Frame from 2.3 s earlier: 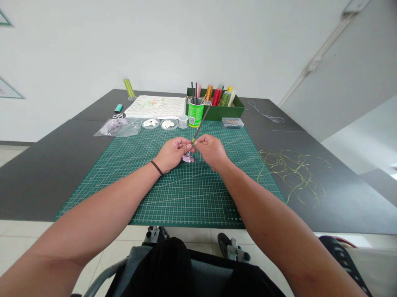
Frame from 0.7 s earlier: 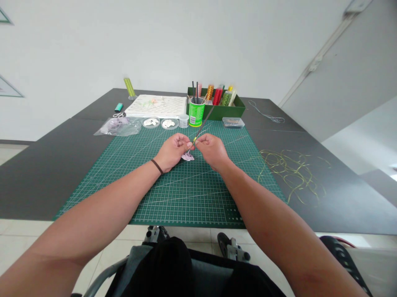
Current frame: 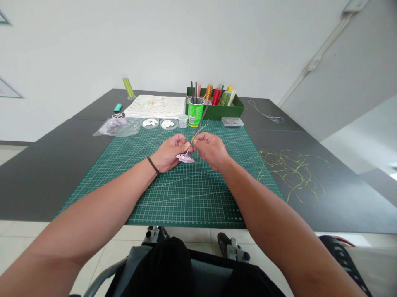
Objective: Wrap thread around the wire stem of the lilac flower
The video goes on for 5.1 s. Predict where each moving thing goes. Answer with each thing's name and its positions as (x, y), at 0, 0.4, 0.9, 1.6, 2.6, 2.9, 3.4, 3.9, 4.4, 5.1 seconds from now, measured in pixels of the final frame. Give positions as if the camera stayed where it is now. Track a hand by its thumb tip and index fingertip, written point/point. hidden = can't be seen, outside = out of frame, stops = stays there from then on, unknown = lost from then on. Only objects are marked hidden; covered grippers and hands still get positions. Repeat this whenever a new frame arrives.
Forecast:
left hand: (193, 145)/(183, 144) (193, 146)/(184, 145) (196, 147)/(188, 145) (193, 148)/(191, 149) (189, 142)/(187, 143) (188, 142)/(186, 143) (189, 145)/(189, 146) (188, 142)/(188, 143) (190, 142)/(188, 143) (195, 147)/(187, 147)

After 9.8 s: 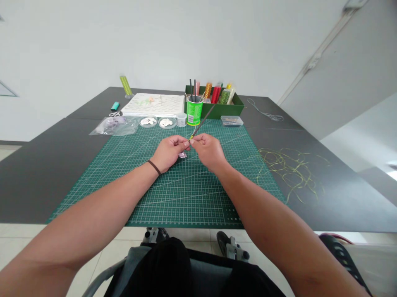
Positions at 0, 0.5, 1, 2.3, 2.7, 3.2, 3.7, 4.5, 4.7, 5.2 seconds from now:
left hand: (192, 144)/(189, 146) (189, 140)/(186, 142) (189, 140)/(185, 141) (193, 149)/(189, 151) (196, 148)/(190, 148) (193, 151)/(192, 153) (187, 143)/(188, 148) stops

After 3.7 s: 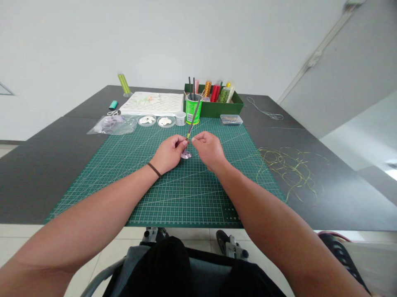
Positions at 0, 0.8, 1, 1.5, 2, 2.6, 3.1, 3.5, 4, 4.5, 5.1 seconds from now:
left hand: (186, 143)/(187, 147) (185, 141)/(187, 144) (185, 141)/(186, 145) (188, 142)/(188, 147) (190, 145)/(190, 150) (190, 146)/(191, 145) (189, 146)/(191, 146) (191, 144)/(191, 145) (190, 141)/(189, 144) (192, 141)/(188, 143) (192, 142)/(190, 140)

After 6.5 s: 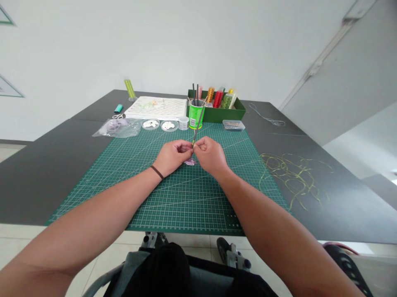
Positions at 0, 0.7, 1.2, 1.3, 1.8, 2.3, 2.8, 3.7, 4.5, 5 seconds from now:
lilac flower on thread-wrapped wire stem: (193, 144) (189, 140) (189, 140) (189, 139) (188, 140) (186, 138) (187, 138) (192, 142) stops
left hand: (195, 152)/(194, 148) (191, 145)/(189, 144) (190, 145)/(189, 145) (190, 145)/(189, 144) (189, 145)/(189, 145) (184, 143)/(185, 143) (184, 142)/(187, 146) (191, 146)/(190, 144) (192, 150)/(192, 150) (192, 151)/(194, 150)

